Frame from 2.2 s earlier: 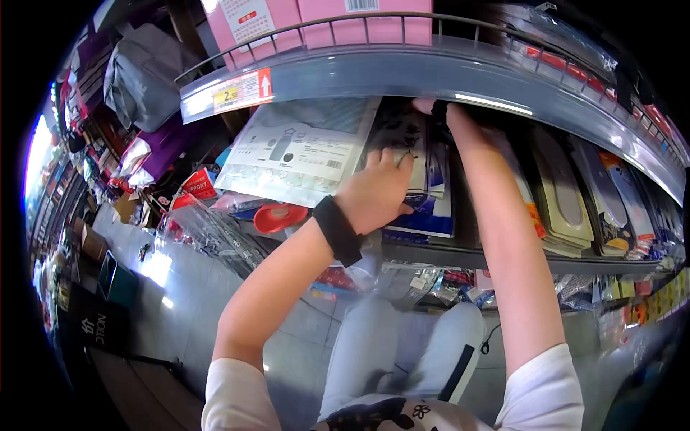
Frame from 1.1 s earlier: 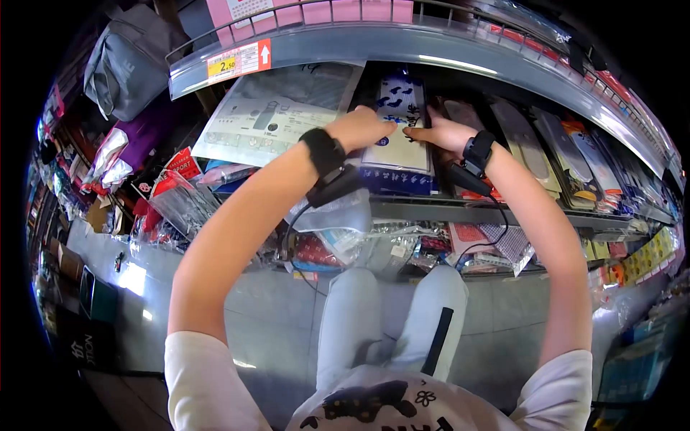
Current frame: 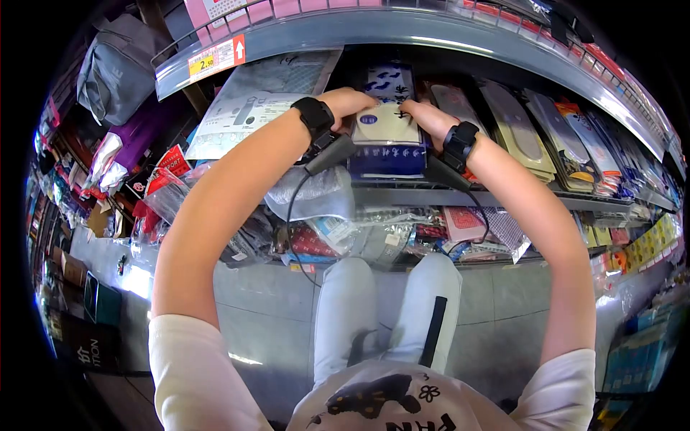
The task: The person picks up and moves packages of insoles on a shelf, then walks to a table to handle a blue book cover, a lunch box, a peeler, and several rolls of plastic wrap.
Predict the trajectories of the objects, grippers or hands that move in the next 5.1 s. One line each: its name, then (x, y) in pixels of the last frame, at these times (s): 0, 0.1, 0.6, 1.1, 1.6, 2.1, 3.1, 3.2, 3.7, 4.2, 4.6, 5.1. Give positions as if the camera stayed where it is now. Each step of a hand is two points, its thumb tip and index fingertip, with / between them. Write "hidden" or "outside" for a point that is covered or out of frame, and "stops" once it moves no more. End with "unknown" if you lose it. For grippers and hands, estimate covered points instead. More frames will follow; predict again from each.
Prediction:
blue and white insole packages: (387, 119) (389, 118) (390, 111) (382, 117) (380, 115) (378, 111) (374, 110) (374, 110) (381, 121) (385, 113) (385, 99) (391, 110)
left hand: (380, 100)/(380, 111) (382, 102)/(381, 112) (376, 88)/(381, 96) (373, 100)/(379, 113) (376, 97)/(373, 112) (375, 97)/(378, 106) (374, 99)/(374, 109) (375, 98)/(374, 110) (380, 114)/(374, 130) (377, 102)/(380, 115) (370, 81)/(369, 95) (368, 58)/(356, 63)
right hand: (399, 105)/(392, 116) (400, 107)/(392, 117) (392, 101)/(388, 107) (386, 114)/(385, 118) (386, 117)/(388, 113) (384, 112)/(407, 80) (407, 161)/(385, 105) (405, 155)/(382, 100) (407, 172)/(397, 110) (393, 114)/(394, 116) (389, 80)/(393, 90) (429, 64)/(435, 68)

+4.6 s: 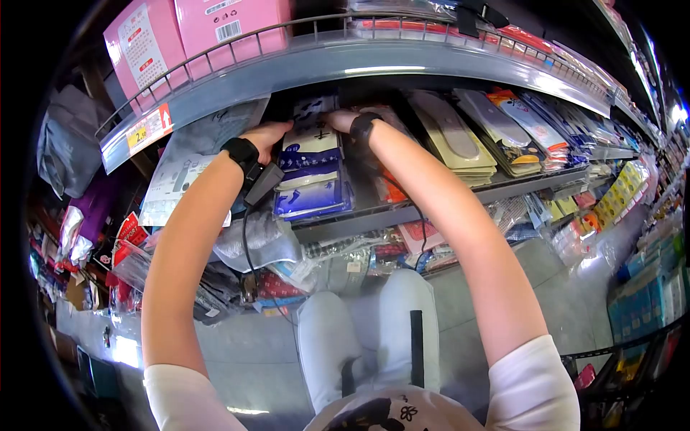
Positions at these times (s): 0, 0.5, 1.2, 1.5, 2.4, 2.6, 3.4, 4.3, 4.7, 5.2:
orange insole package: (388, 172) (388, 172) (397, 158) (395, 171) (415, 148) (424, 157) (424, 157) (424, 157) hidden hidden
left hand: (295, 121)/(298, 134) (285, 101)/(278, 106) (381, 144)/(376, 152) (379, 152)/(378, 156) (394, 163)/(369, 145) (433, 191)/(416, 155) (590, 154)/(571, 153) (618, 140)/(614, 144) (643, 151)/(641, 156) (654, 172)/(651, 176)
right hand: (314, 115)/(322, 123) (346, 92)/(356, 93) (384, 150)/(394, 134) (376, 143)/(381, 127) (471, 170)/(478, 142) (568, 230)/(561, 219) (630, 228)/(625, 227) (658, 183)/(654, 181) (670, 192)/(667, 192) (673, 215)/(670, 215)

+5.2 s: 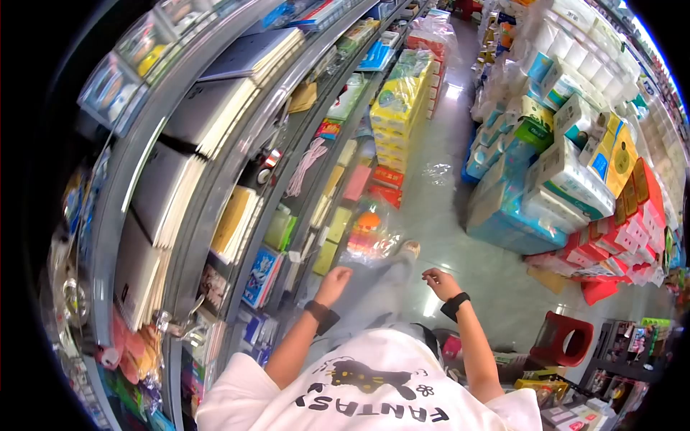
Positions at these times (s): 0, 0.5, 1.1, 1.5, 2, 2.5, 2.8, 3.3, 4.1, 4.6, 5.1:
left hand: (348, 273)/(350, 272) (401, 172)/(403, 173) (392, 93)/(388, 95) (375, 70)/(372, 76) (343, 72)/(338, 83) (361, 70)/(359, 74) (367, 66)/(361, 71) (370, 67)/(367, 67) (367, 60)/(368, 66) (360, 73)/(360, 77) (367, 63)/(365, 67)
right hand: (428, 278)/(425, 275) (458, 177)/(454, 177) (446, 105)/(444, 106) (423, 61)/(419, 60) (382, 41)/(376, 37) (380, 47)/(376, 46) (382, 48)/(382, 45) (389, 45)/(389, 41) (401, 51)/(395, 38) (395, 52)/(389, 44) (395, 48)/(392, 43)

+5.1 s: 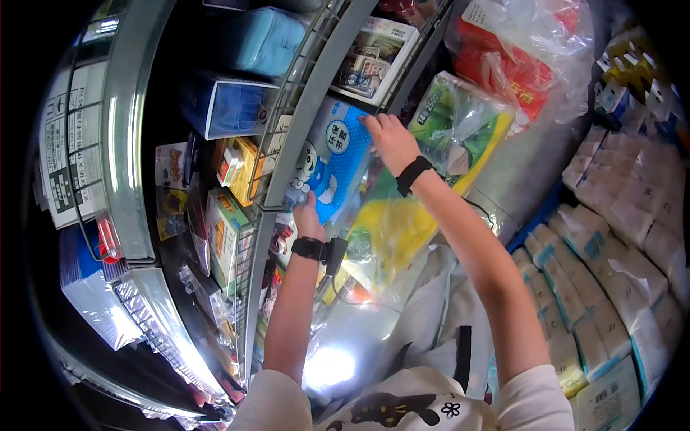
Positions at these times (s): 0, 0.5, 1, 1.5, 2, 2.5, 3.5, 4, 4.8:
blue book cover pack with bear: (329, 157) (333, 145) (323, 150) (315, 140) (323, 141) (326, 148) (370, 176) stops
left hand: (311, 190)/(312, 190) (312, 175)/(310, 177) (320, 188)/(322, 189) (312, 172)/(313, 174) (306, 184)/(309, 186) (310, 180)/(319, 177) (277, 151)/(267, 146) (280, 144)/(277, 141) (283, 143)/(268, 130)
right hand: (376, 140)/(367, 124) (400, 129)/(391, 105) (412, 202)/(408, 192) (427, 223)/(424, 215) (425, 230)/(423, 223) (386, 206)/(393, 191) (385, 210)/(403, 191) stops

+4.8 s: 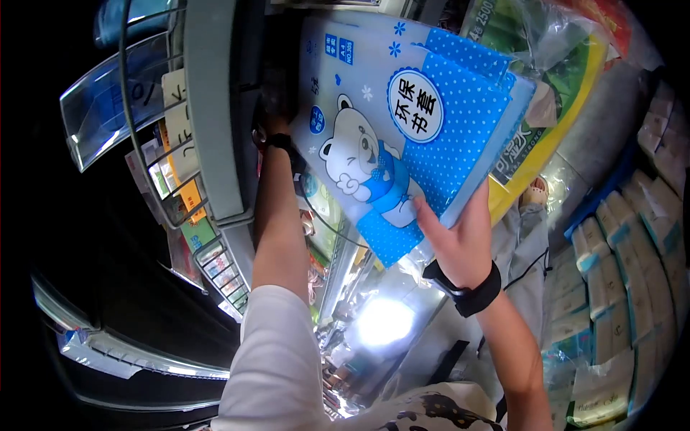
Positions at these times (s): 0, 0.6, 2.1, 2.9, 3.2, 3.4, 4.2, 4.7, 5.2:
blue book cover pack with bear: (401, 131) (402, 130) (334, 100) (337, 87) (340, 97) stops
small clear plastic packet: (270, 89) (271, 90) (286, 217) (306, 151) (302, 177) (330, 198) outside outside hidden
left hand: (291, 102)/(272, 91) (281, 99)/(265, 95) (288, 230)/(291, 224) (310, 160)/(314, 157) (311, 188)/(305, 190) (344, 206)/(348, 191) outside (425, 194)/(408, 156) (446, 343)/(452, 334)
right hand: (426, 197)/(460, 153) (426, 197)/(458, 156) (360, 139)/(365, 133) (349, 60)/(346, 41) (345, 92)/(325, 49) (455, 211)/(456, 159) (600, 281)/(605, 265) (602, 338)/(606, 323) (578, 315)/(579, 304)

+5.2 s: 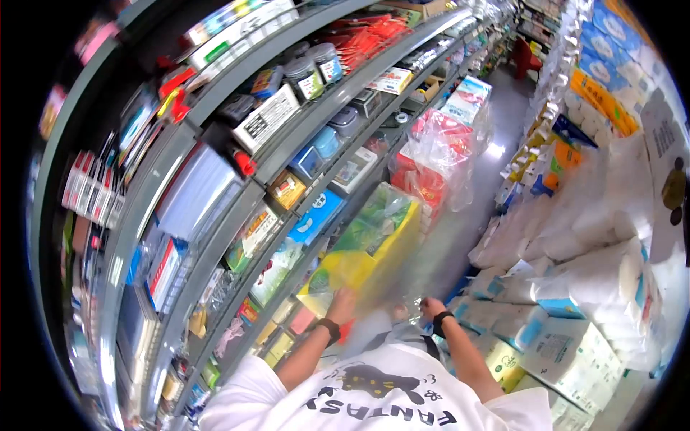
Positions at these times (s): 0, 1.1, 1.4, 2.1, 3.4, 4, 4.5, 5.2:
left hand: (354, 301)/(356, 296) (313, 404)/(312, 398) outside (272, 391)/(266, 383) (304, 163)/(290, 167) (297, 169)/(294, 173) (287, 199)/(281, 186) (301, 185)/(284, 183)
right hand: (421, 305)/(421, 304) (387, 352)/(389, 349) (358, 351)/(360, 348) (329, 259)/(338, 245) (338, 156)/(329, 143) (347, 156)/(338, 145) (305, 170)/(289, 163) (303, 164)/(290, 164)

